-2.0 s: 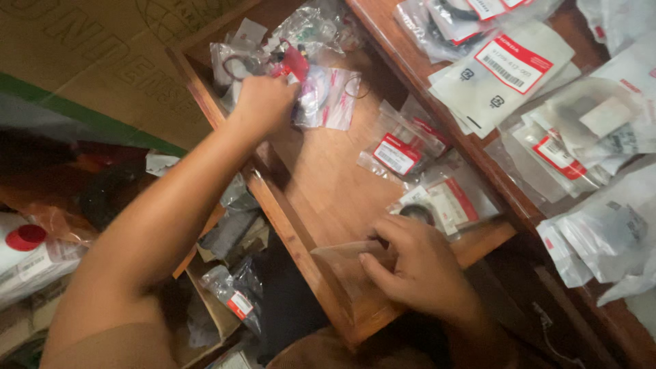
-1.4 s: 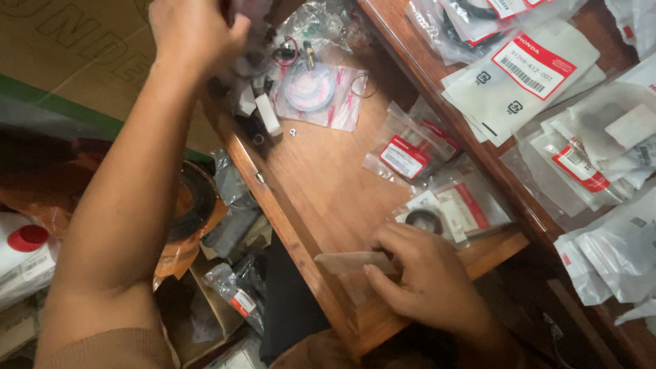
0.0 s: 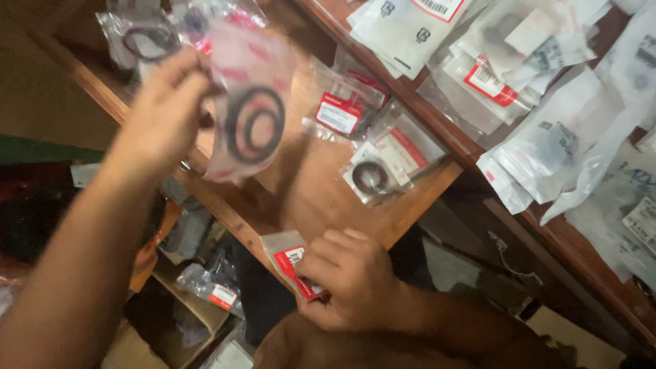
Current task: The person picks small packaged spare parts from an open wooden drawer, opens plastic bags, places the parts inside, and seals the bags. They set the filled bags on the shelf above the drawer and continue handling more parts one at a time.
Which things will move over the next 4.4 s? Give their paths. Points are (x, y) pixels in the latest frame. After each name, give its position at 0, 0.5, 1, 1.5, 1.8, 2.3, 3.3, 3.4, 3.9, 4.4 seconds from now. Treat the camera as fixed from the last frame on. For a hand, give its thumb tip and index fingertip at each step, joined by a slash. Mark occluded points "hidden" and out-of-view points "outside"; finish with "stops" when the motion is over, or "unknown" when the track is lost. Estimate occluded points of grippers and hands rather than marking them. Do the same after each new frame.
pink-printed bag with black O-rings: (246, 103) (244, 122) (170, 116) (452, 257) (467, 288) (435, 294) (417, 295) (417, 291) (405, 305) (413, 274)
small white-backed packet with red label: (292, 263) (284, 242) (238, 154) stops
clear parts bag with red barcode label: (338, 110) (338, 110) (338, 110) (338, 110) (338, 110) (338, 110) (338, 110) (338, 110) (323, 108) (318, 113)
red-label bag with thick black seal: (390, 164) (390, 164) (390, 164) (390, 164) (390, 164) (390, 164) (410, 156) (411, 155) (394, 147) (394, 147)
left hand: (202, 84)/(217, 82) (186, 107)/(208, 98) (95, 126)/(129, 117) (356, 178)/(372, 140) (384, 174)/(396, 111) (388, 179)/(396, 122) (398, 171)/(412, 121) (398, 171)/(410, 111) (371, 185)/(356, 117) (372, 157)/(365, 125)
right hand: (304, 290)/(307, 273) (305, 249)/(301, 225) (278, 191)/(282, 125) (443, 277)/(466, 251) (459, 300)/(467, 282) (431, 297)/(442, 286) (418, 302)/(429, 289) (424, 294)/(439, 279) (412, 310)/(426, 302) (427, 293)/(440, 272)

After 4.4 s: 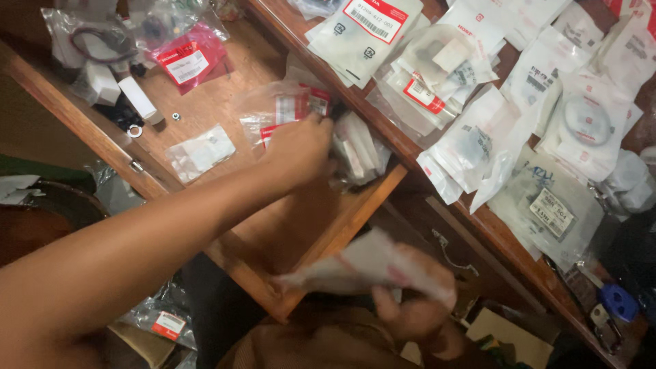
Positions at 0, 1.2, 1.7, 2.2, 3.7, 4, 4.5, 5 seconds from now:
pink-printed bag with black O-rings: (369, 269) (298, 161) (257, 50) hidden (271, 59) stops
clear parts bag with red barcode label: (277, 121) (290, 118) (290, 118) (290, 118) (317, 115) (307, 119) stops
left hand: (329, 165)/(322, 136) (270, 170)/(275, 147) (238, 59)/(229, 63) (279, 48)/(278, 40) (308, 123)/(311, 114) (268, 53)/(252, 36) (260, 60)/(248, 41) (158, 109)/(143, 93)
right hand: (382, 287)/(392, 265) (313, 180)/(323, 170) (296, 194)/(299, 171) (292, 195)/(294, 171) (315, 176)/(326, 173) (314, 176)/(327, 174) (317, 175)/(331, 171) (310, 178)/(318, 171)

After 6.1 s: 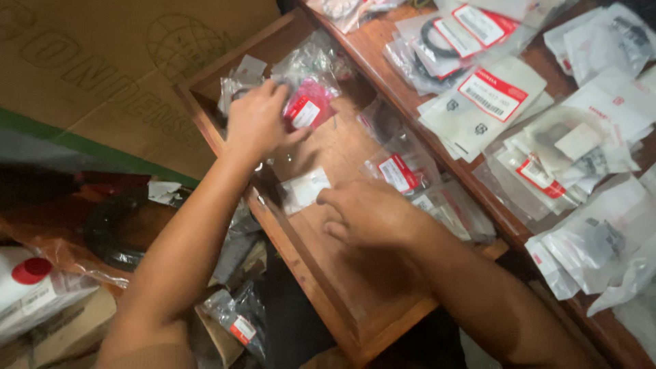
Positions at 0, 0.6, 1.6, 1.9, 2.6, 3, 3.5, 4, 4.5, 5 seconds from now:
red-pink plastic parts bag: (309, 108) (294, 94) (334, 137) (334, 129) (377, 77) (351, 99) (317, 204) (325, 189) stops
clear bag with thin dark ring: (241, 90) (253, 82) (251, 89) (249, 92) (311, 80) (331, 119) (325, 232) (333, 232) stops
clear red-label bag with small black parts: hidden hidden hidden hidden hidden hidden (258, 64) (310, 119) (334, 103) (294, 113)
small white Honda packet with clip: hidden hidden hidden hidden hidden hidden hidden hidden (294, 127) (335, 174)
left hand: (306, 131)/(284, 95) (267, 83)/(261, 82) (248, 107)/(226, 84) (238, 89)/(229, 78) (287, 63)/(270, 58) (270, 45)/(273, 46) (240, 69)/(230, 61) (282, 111)/(286, 108) (277, 118)/(306, 84) (289, 113)/(288, 81)
right hand: (331, 225)/(324, 202) (335, 216)/(332, 191) (336, 139)/(339, 121) (332, 146)/(336, 106) (367, 98)/(368, 82) (334, 133)/(342, 111) (328, 238)/(320, 211) (338, 120)/(334, 110) (378, 94)/(379, 90) (384, 103)/(369, 92)

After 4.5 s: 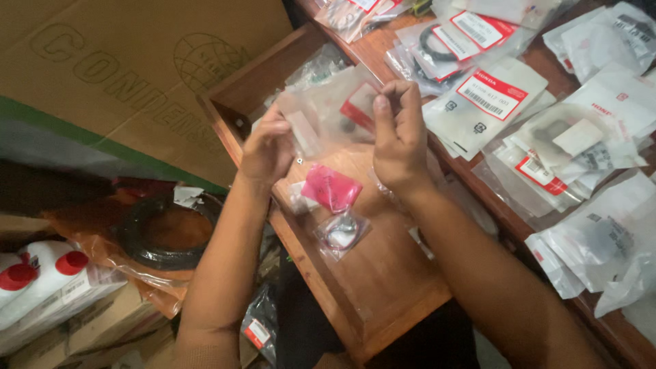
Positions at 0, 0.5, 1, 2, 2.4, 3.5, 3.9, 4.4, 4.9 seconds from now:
clear red-label bag with small black parts: (338, 108) (303, 118) (289, 115) (319, 138) (324, 146) (332, 132) (332, 140) (336, 143) (340, 126)
small white Honda packet with clip: (302, 131) (341, 175) (379, 219) stops
left hand: (285, 122)/(313, 91) (299, 118)/(299, 89) (270, 104)/(274, 90) (286, 103)/(313, 97) (313, 126)/(322, 123) (301, 134)/(307, 107) (298, 131)/(310, 110) (317, 143)/(315, 115) (347, 243)/(375, 215)
right hand: (380, 98)/(381, 94) (384, 105)/(370, 96) (325, 157)/(328, 130) (339, 160)/(325, 115) (333, 149)/(344, 108) (355, 126)/(362, 108) (358, 118)/(360, 105) (353, 130)/(355, 102) (363, 125)/(359, 111)

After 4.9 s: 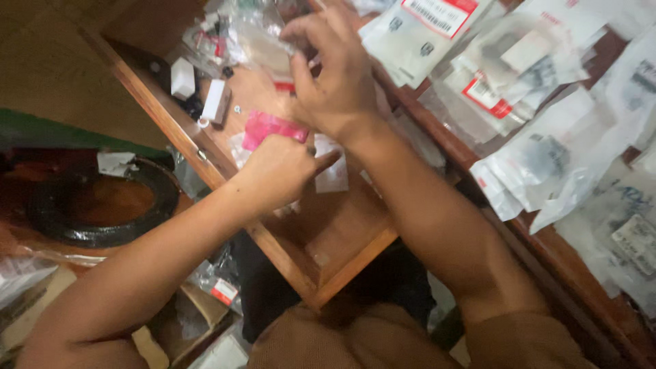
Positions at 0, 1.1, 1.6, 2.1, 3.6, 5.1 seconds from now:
clear red-label bag with small black parts: (269, 56) (256, 72) (268, 95) (265, 88) (343, 149) (366, 154)
small white Honda packet with clip: (331, 167) (294, 209) (567, 126) (425, 86) (342, 91) (362, 108)
left hand: (300, 193)/(326, 161) (285, 210)/(289, 192) (519, 133)/(518, 130) (397, 109)/(399, 98) (335, 111)/(336, 94) (357, 128)/(357, 96)
right hand: (297, 55)/(289, 35) (295, 79)/(291, 63) (304, 104)/(308, 91) (304, 101)/(321, 77) (366, 106)/(360, 91) (401, 114)/(383, 99)

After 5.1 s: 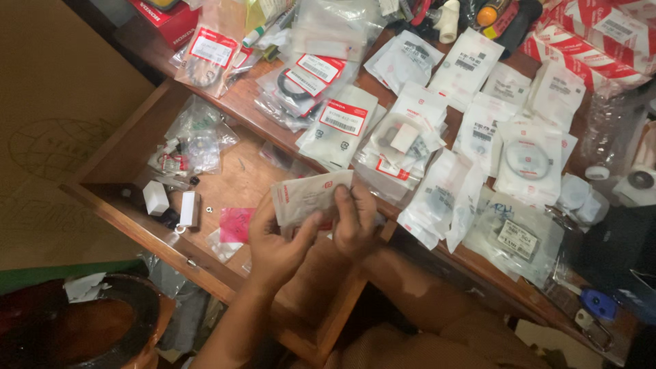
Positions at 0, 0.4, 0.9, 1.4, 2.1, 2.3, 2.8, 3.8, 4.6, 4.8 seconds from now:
clear red-label bag with small black parts: (324, 224) (317, 226) (307, 227) (296, 229) (295, 232) (296, 231) (295, 231) (298, 225) stops
small white Honda packet with clip: (312, 197) (296, 189) (303, 192) (300, 197) (298, 198) (298, 196) (296, 196) (305, 193) stops
left hand: (312, 213)/(306, 191) (282, 198)/(281, 197) (290, 206)/(289, 205) (283, 204)/(280, 199) (284, 209)/(282, 201) (285, 208)/(284, 202) (283, 207)/(282, 200) (289, 202)/(287, 197) stops
right hand: (340, 190)/(325, 182) (301, 218)/(293, 207) (320, 205)/(310, 182) (310, 211)/(307, 178) (304, 215)/(302, 188) (305, 216)/(302, 192) (303, 212)/(301, 196) (313, 207)/(306, 193) stops

